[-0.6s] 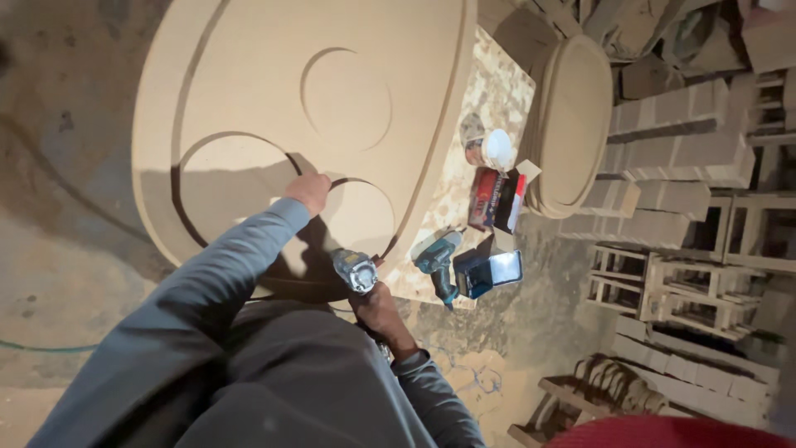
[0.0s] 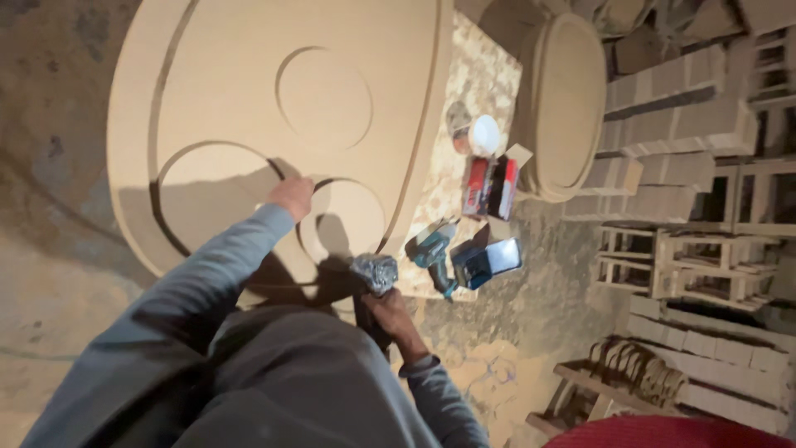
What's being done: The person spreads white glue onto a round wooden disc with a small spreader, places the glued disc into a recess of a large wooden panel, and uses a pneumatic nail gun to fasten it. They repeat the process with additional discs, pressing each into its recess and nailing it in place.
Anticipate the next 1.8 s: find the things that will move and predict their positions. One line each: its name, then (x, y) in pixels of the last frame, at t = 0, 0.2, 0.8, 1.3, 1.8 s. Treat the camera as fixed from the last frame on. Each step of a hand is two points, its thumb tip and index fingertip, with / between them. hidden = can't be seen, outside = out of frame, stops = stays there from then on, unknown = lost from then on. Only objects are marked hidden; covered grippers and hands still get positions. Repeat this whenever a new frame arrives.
pneumatic nail gun: (376, 273) (408, 273) (401, 248) (400, 224) (389, 202)
left hand: (307, 196)/(310, 192) (322, 239)/(319, 189) (323, 234)/(320, 189) (319, 234)/(317, 196) (324, 245)/(317, 199)
right hand: (367, 297)/(369, 297) (398, 295)/(398, 283) (392, 263)/(390, 259) (398, 242)/(404, 246) (388, 222)/(394, 225)

